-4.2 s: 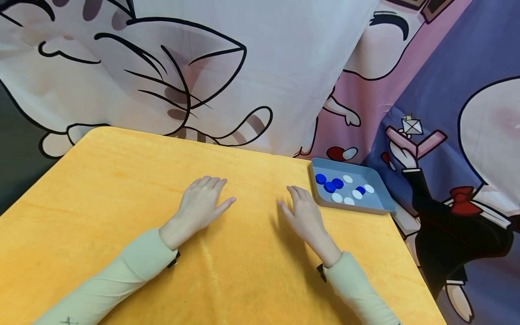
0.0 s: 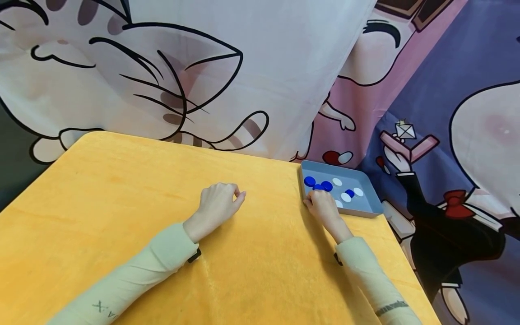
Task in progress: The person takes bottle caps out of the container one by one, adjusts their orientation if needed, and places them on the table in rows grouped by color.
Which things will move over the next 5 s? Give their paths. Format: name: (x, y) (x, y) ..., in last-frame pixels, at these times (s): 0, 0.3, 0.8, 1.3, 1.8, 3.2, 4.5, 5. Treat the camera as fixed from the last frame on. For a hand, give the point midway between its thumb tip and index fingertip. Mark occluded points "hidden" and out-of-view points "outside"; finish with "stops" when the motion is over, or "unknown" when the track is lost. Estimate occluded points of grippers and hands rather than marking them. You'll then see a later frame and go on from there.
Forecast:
gray-blue plastic tray: (340, 189) (339, 188) (334, 187) (329, 186) (325, 185) (317, 184) (309, 182) (307, 181)
left hand: (240, 196) (240, 197) (240, 197) (240, 197) (242, 193) (255, 178) (264, 178) (266, 178)
right hand: (309, 204) (306, 203) (302, 202) (296, 202) (291, 201) (281, 201) (271, 202) (270, 202)

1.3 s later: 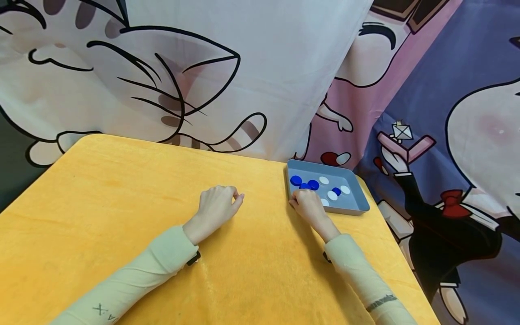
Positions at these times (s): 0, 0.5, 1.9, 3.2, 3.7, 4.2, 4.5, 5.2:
gray-blue plastic tray: (327, 187) (323, 186) (315, 185) (306, 183) (305, 183) (305, 183) (304, 183) (300, 183)
left hand: (239, 198) (240, 195) (253, 179) (262, 179) (264, 180) (264, 180) (264, 181) (260, 180)
right hand: (294, 203) (290, 202) (280, 202) (270, 203) (268, 203) (268, 203) (268, 203) (262, 198)

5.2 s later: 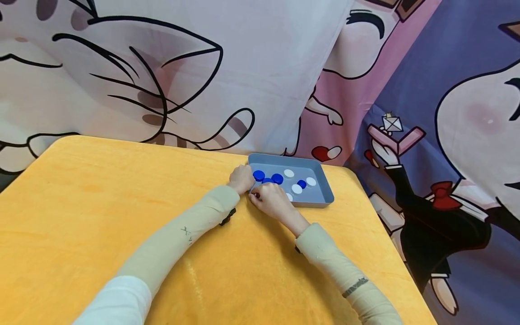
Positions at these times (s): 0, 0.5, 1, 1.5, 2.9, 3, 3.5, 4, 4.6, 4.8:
gray-blue plastic tray: (290, 181) (280, 182) (271, 183) (262, 183) (234, 184) (232, 184) (228, 184) stops
left hand: (249, 178) (238, 177) (229, 177) (218, 177) (186, 179) (184, 178) stops
right hand: (252, 197) (252, 194) (253, 192) (255, 191) (260, 188) (260, 187) (258, 187) (257, 186) (255, 181) (254, 179)

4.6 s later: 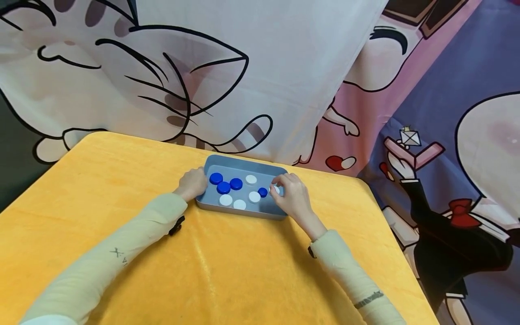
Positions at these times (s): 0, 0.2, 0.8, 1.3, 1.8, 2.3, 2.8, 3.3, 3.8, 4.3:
right hand: (272, 185) (270, 183) (266, 173) (259, 170) (252, 169) (251, 166) (252, 167) (252, 168) (251, 171) (252, 175)

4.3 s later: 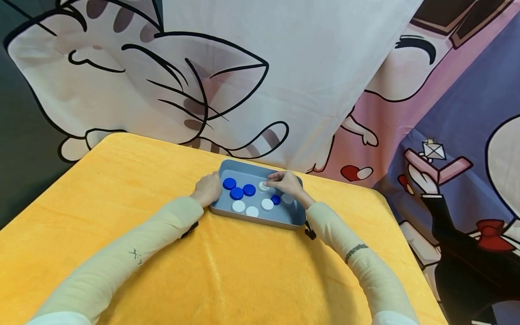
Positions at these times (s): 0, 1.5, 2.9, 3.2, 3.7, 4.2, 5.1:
white bottle cap: (264, 186) (264, 186) (267, 185) (264, 187) (262, 187) (253, 196) (236, 216)
right hand: (266, 181) (263, 188) (267, 187) (264, 188) (262, 190) (251, 200) (235, 219)

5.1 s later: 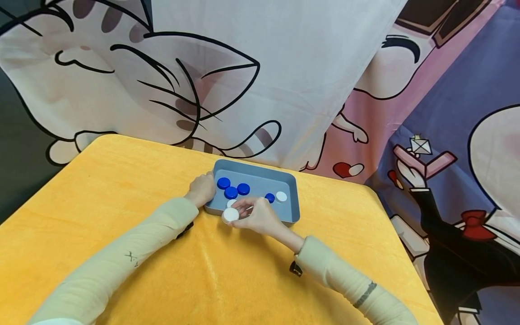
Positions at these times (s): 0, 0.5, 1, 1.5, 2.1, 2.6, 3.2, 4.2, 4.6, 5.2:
white bottle cap: (231, 215) (223, 225) (219, 229) (216, 233) stops
right hand: (229, 218) (221, 228) (217, 234) (214, 237) (212, 241) (212, 241) (214, 230) (224, 203) (228, 196) (232, 186)

